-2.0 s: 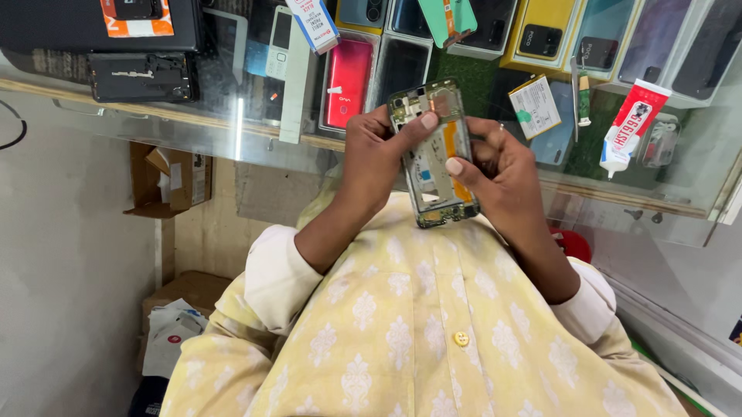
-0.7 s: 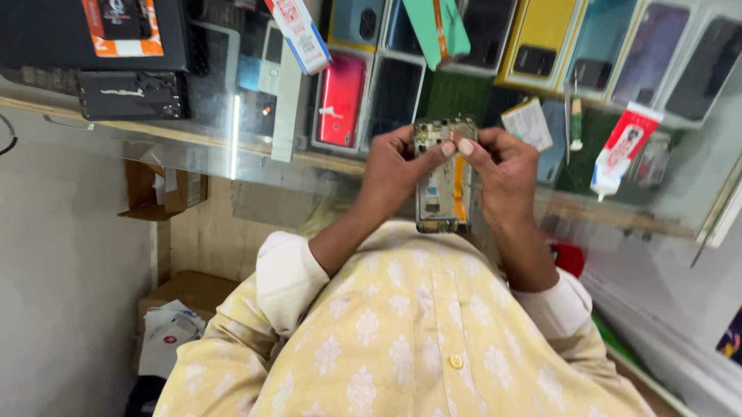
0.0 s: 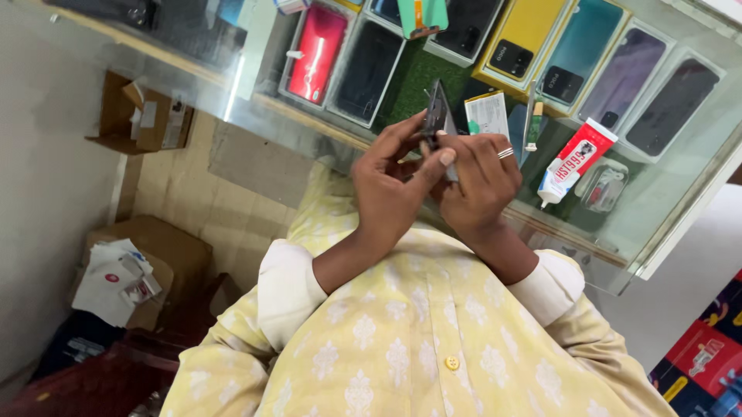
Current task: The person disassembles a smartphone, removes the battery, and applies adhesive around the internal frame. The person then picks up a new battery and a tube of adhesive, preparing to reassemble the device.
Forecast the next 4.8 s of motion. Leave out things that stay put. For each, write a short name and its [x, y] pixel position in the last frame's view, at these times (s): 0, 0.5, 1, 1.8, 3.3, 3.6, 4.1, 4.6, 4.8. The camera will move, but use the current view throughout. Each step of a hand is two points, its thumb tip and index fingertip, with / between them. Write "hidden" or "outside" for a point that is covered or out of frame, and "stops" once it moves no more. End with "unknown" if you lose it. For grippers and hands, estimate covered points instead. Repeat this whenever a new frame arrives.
opened smartphone frame: [438, 125] [399, 159] [347, 168] [353, 156] [340, 155] [340, 156] [342, 154] stops
metal tweezers: [450, 137] [462, 130] [462, 130] [456, 117] [423, 154] [421, 158] [428, 161] stops
left hand: [445, 156]/[426, 112] [372, 120]/[376, 114] [335, 122]/[344, 111] [355, 119]/[355, 112] stops
right hand: [433, 148]/[442, 133] [400, 132]/[422, 110] [367, 134]/[368, 136] [450, 122]/[454, 120] [376, 126]/[389, 123] [374, 126]/[389, 126] [381, 131]/[397, 130] [381, 127]/[394, 128] [380, 124]/[395, 126]

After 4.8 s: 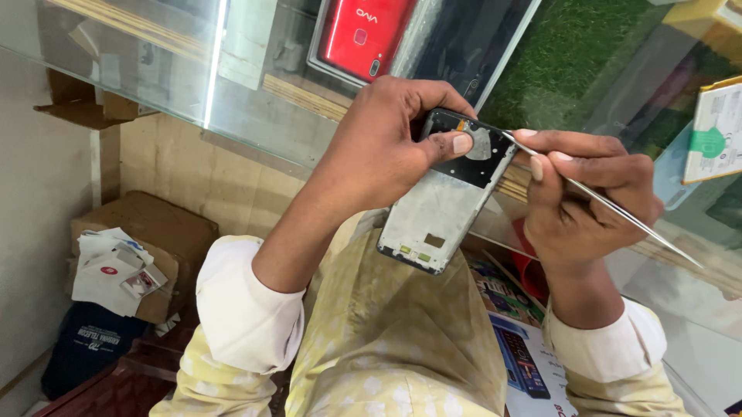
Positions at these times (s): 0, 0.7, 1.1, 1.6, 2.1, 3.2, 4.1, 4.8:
metal tweezers: [603, 199] [606, 194] [601, 189] [600, 189] [593, 188] [587, 169] [592, 181] [587, 167]
right hand: [536, 150]/[569, 154] [541, 144]/[571, 152] [536, 144]/[569, 153] [534, 139]/[564, 151] [529, 139]/[560, 154] [528, 129]/[551, 144] [530, 130]/[556, 149] [525, 133]/[550, 146]

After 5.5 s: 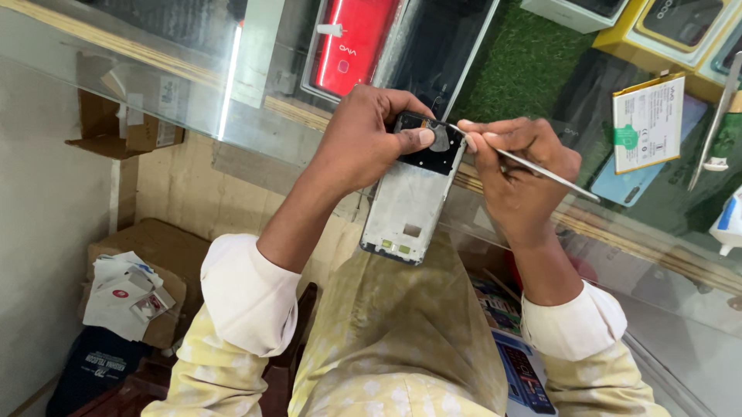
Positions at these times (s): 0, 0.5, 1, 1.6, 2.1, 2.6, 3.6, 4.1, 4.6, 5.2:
opened smartphone frame: [413, 188] [412, 188] [414, 187] [426, 216] outside outside outside outside [594, 301] [583, 295]
metal tweezers: [524, 162] [524, 164] [524, 165] [636, 195] outside outside outside [733, 407] outside hidden
left hand: [433, 137]/[429, 123] [431, 139]/[428, 125] [430, 137]/[427, 124] [446, 159]/[445, 143] outside outside unknown
right hand: [473, 129]/[493, 143] [473, 131]/[494, 143] [471, 130]/[491, 141] [605, 154]/[596, 130] outside outside [640, 271]/[626, 238] unknown

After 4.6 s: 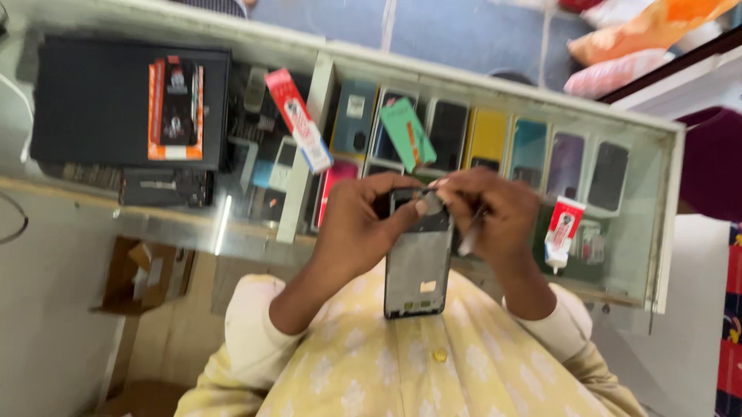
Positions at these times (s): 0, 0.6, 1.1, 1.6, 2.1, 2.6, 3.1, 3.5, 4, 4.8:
opened smartphone frame: [417, 253] [412, 249] [404, 251] [404, 246] [397, 264] [397, 269] [386, 263] [380, 260] [382, 248] [390, 237]
metal tweezers: [472, 229] [484, 197] [462, 203] [537, 209] [503, 228] [476, 243] [452, 256] [447, 247] [449, 235] [446, 208]
left hand: [423, 208]/[423, 196] [419, 208]/[421, 198] [409, 204]/[410, 196] [406, 199]/[405, 192] [399, 217]/[398, 209] [389, 219]/[388, 207] [371, 219]/[371, 209] [365, 220]/[364, 209] [374, 211]/[372, 194] [385, 211]/[381, 187]
right hand: [446, 188]/[451, 187] [440, 187]/[440, 180] [432, 188]/[426, 185] [479, 179]/[479, 185] outside outside [415, 246]/[414, 249] [409, 242]/[410, 246] [410, 231]/[412, 238] [409, 211]/[412, 204]

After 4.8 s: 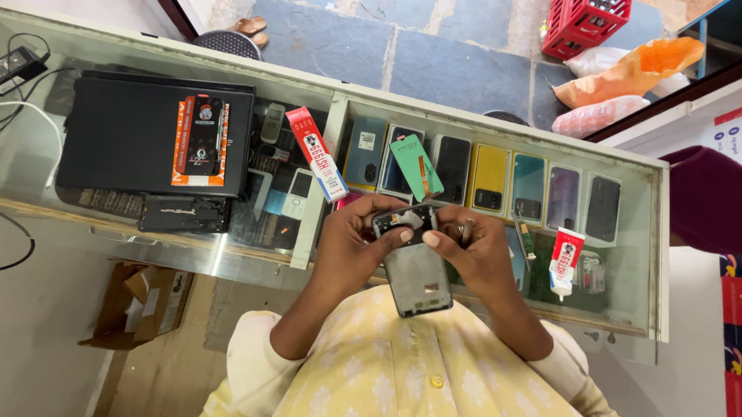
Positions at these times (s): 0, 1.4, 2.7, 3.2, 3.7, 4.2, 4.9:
opened smartphone frame: [413, 261] [420, 265] [396, 273] [405, 266] [407, 262] [412, 260] [415, 264]
metal tweezers: [465, 233] [465, 254] [474, 213] [491, 224] [494, 218] [483, 225] [484, 229]
left hand: [409, 235]/[405, 213] [405, 234]/[408, 234] [408, 243]/[413, 228] [412, 242]/[418, 222] [393, 232]/[412, 219] [406, 233]/[417, 230] [405, 234]/[419, 229]
right hand: [430, 236]/[431, 230] [427, 253]/[435, 244] [434, 230]/[430, 221] [445, 233]/[441, 226] [449, 227]/[447, 218] [445, 234]/[439, 223] [441, 231]/[435, 225]

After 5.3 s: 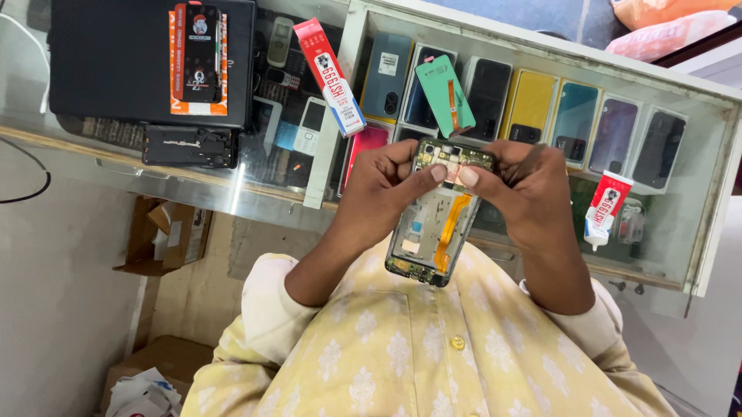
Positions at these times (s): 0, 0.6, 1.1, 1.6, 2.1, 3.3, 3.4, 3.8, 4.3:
opened smartphone frame: [439, 212] [367, 207] [389, 202] [423, 177] [481, 192] [418, 171] [414, 169] [413, 173] [410, 184]
metal tweezers: [525, 164] [464, 191] [467, 180] [474, 188] hidden hidden hidden hidden hidden
left hand: [440, 171]/[451, 162] [350, 168]/[354, 159] [368, 170]/[372, 161] [396, 149]/[396, 136] [467, 162]/[458, 160] [434, 147]/[412, 119] [431, 145]/[409, 119] [427, 143]/[408, 117] [422, 153]/[401, 132]
right hand: [467, 173]/[464, 164] [463, 197]/[467, 188] [464, 187]/[469, 182] [485, 215]/[477, 212] [513, 206]/[503, 209] [437, 167]/[430, 178] [433, 165]/[428, 181] [438, 166]/[432, 182] [433, 177]/[432, 191]

